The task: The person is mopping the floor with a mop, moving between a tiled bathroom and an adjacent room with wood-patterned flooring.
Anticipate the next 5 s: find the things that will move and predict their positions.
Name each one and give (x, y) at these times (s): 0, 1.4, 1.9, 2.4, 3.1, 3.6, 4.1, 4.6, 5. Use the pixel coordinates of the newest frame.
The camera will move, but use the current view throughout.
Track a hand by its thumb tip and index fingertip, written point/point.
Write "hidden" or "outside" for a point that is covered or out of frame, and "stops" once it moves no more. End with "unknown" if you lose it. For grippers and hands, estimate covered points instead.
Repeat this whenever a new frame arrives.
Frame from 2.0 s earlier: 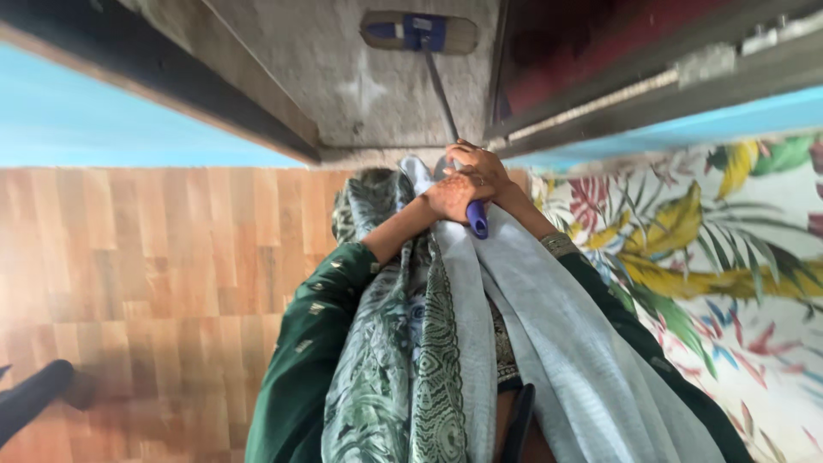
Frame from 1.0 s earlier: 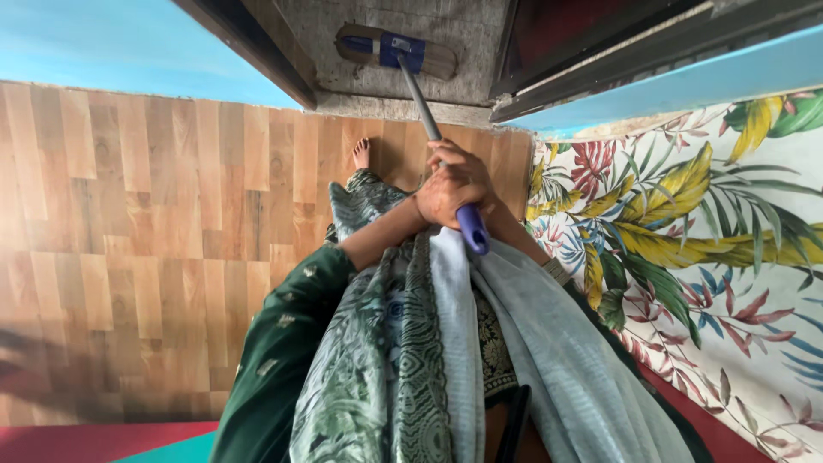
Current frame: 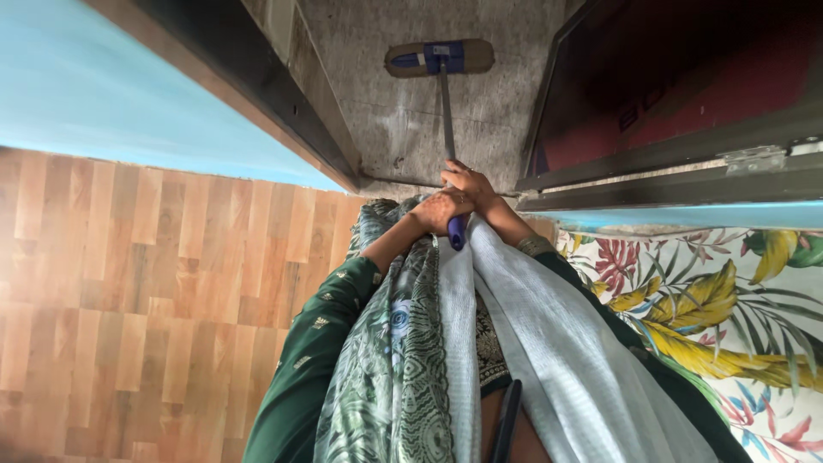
flat mop with grey pole and purple grip: (447, 121) (449, 292) (440, 289) (452, 198) (444, 126) (445, 170) (433, 255) (432, 178) (430, 114)
left hand: (463, 225)/(467, 212) (481, 390)/(473, 376) (463, 401)/(457, 393) (474, 310)/(473, 301) (439, 195)/(450, 201) (432, 258)/(434, 266) (413, 343)/(417, 344) (415, 260)/(420, 264) (429, 191)/(428, 192)
right hand: (449, 187)/(448, 181) (448, 328)/(451, 322) (437, 342)/(437, 331) (450, 264)/(449, 259) (435, 185)/(434, 179) (431, 246)/(429, 230) (413, 306)/(413, 299) (412, 234)/(414, 225) (427, 156)/(437, 150)

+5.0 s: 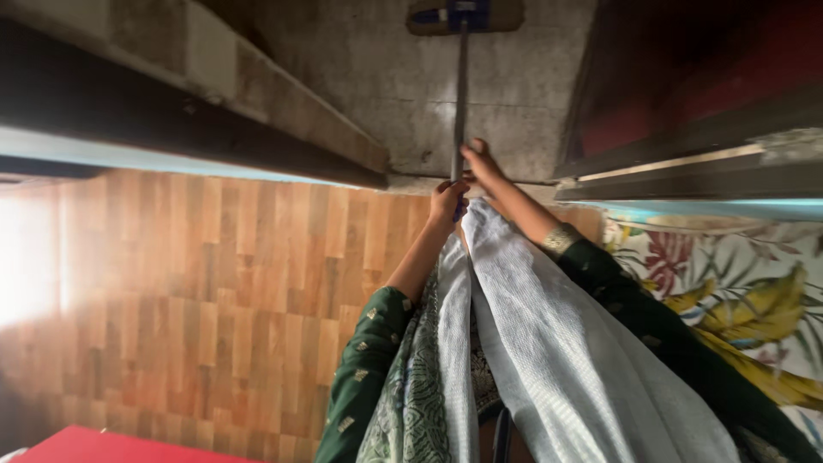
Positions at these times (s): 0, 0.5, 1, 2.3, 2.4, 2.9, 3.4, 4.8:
flat mop with grey pole and purple grip: (460, 100) (472, 130) (449, 228) (462, 126) (465, 134) (471, 239) (478, 234) (483, 200)
left hand: (464, 184)/(464, 185) (461, 208)/(464, 214) (447, 318)/(445, 319) (481, 213)/(479, 212) (482, 225)/(475, 220) (459, 326)/(455, 319) (477, 321)/(473, 311) (494, 287)/(492, 293)
right hand: (461, 146)/(472, 139) (458, 200)/(463, 219) (431, 294)/(426, 303) (463, 198)/(461, 211) (464, 209)/(463, 221) (448, 307)/(446, 322) (466, 299)/(464, 315) (472, 233)/(470, 240)

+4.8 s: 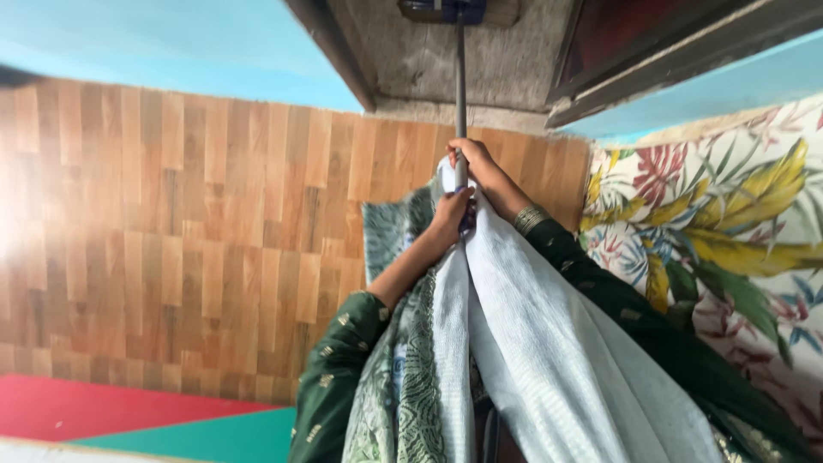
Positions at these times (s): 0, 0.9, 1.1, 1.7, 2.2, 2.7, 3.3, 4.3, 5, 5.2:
flat mop with grey pole and purple grip: (460, 98) (463, 48) (459, 0) outside (481, 117) (475, 49) outside (497, 72) outside outside
left hand: (472, 190)/(470, 198) (465, 152)/(454, 132) (473, 90)/(457, 70) (475, 97)/(459, 80) (486, 209)/(474, 189) (475, 154)/(466, 133) (463, 43)/(465, 39) (498, 165)/(483, 144) (530, 62)/(515, 38) (530, 86)/(511, 66)
right hand: (449, 140)/(448, 147) (452, 94)/(452, 107) (451, 35)/(453, 40) (453, 39)/(448, 30) (469, 154)/(467, 149) (460, 104)/(462, 95) outside (483, 114)/(483, 119) (510, 12)/(513, 5) (507, 33)/(509, 30)

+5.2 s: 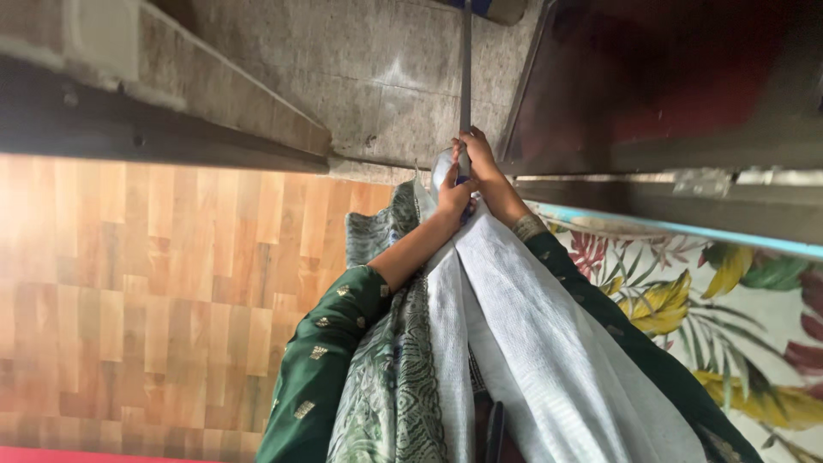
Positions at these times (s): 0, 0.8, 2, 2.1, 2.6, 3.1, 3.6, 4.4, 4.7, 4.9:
flat mop with grey pole and purple grip: (465, 85) (448, 185) (446, 106) (440, 130) (419, 196) (429, 102) (441, 55) (419, 202) (428, 164) (434, 116)
left hand: (475, 185)/(459, 161) (472, 287)/(460, 262) (449, 208)/(442, 191) (441, 226)/(435, 208) (418, 298)/(405, 265) (432, 201)/(423, 181) (450, 164)/(441, 145) (422, 290)/(416, 264) (435, 265)/(425, 239) (442, 211)/(432, 189)
right hand: (457, 127)/(459, 124) (447, 225)/(449, 226) (429, 160)/(438, 150) (422, 176)/(425, 176) (400, 236)/(405, 240) (412, 156)/(423, 147) (424, 119)/(439, 106) (406, 234)/(407, 239) (417, 213)/(419, 216) (424, 165)/(425, 165)

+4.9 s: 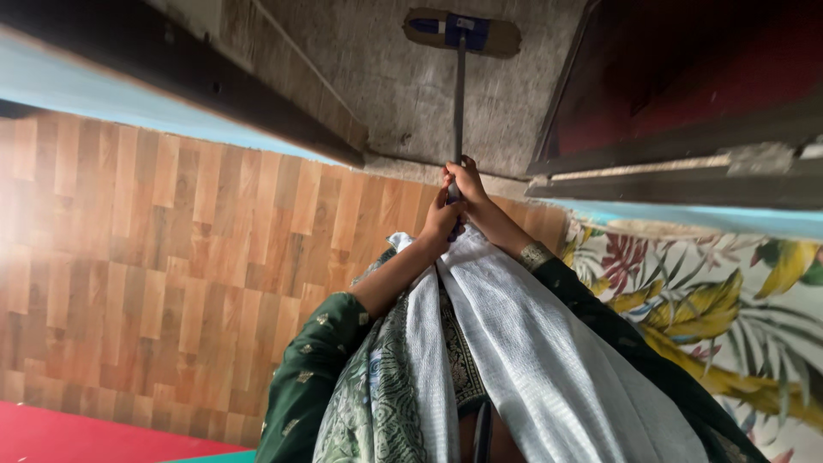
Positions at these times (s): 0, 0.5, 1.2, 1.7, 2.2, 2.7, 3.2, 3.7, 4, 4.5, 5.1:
flat mop with grey pole and purple grip: (459, 111) (462, 78) (439, 194) (450, 185) (449, 92) (445, 105) (456, 193) (453, 187) (456, 131) (449, 108) (448, 190)
left hand: (464, 205)/(455, 184) (469, 179)/(459, 167) (444, 291)/(431, 264) (457, 293)/(436, 265) (457, 198)/(444, 177) (454, 208)/(451, 206) (485, 282)/(481, 281) (483, 275)/(482, 275) (475, 218)/(475, 221) (473, 196)/(468, 200) (451, 277)/(450, 281)
right hand: (447, 161)/(449, 160) (447, 136)/(451, 151) (422, 242)/(428, 248) (437, 240)/(440, 247) (420, 150)/(430, 154) (437, 177)/(443, 189) (456, 233)/(456, 238) (455, 226)/(452, 229) (451, 175)/(452, 183) (449, 156)/(448, 165) (441, 226)/(440, 235)

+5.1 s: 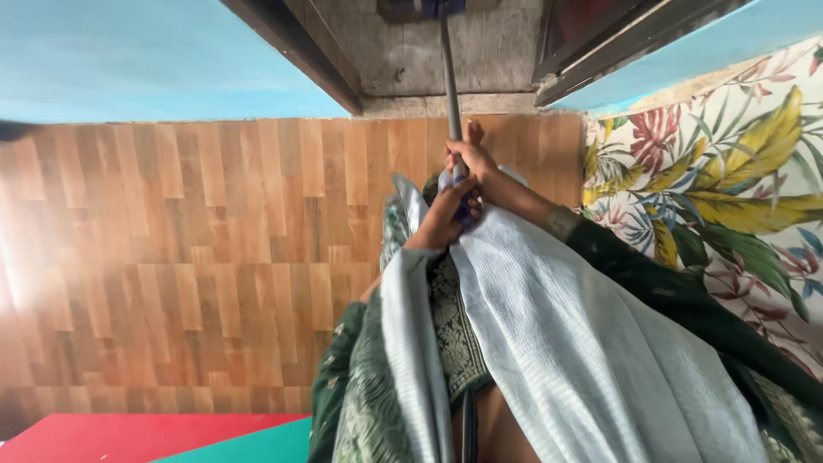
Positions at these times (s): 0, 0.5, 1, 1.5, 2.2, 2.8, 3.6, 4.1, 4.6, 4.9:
flat mop with grey pole and purple grip: (451, 90) (485, 158) (504, 197) (520, 217) (511, 156) (499, 94) (529, 218) (511, 190) (484, 75) (495, 49)
left hand: (472, 176)/(471, 182) (501, 244)/(499, 251) (527, 289)/(526, 293) (542, 300)/(540, 306) (527, 234)/(528, 254) (509, 171)/(510, 188) (545, 281)/(546, 294) (524, 265)/(528, 281) (492, 134)/(498, 154) (496, 115)/(501, 137)
right hand: (449, 138)/(450, 148) (475, 198)/(474, 208) (499, 239)/(496, 247) (523, 263)/(517, 266) (517, 213)/(510, 216) (502, 150)/(496, 157) (531, 264)/(525, 264) (514, 248)/(512, 244) (488, 125)/(485, 126) (487, 109)/(487, 102)

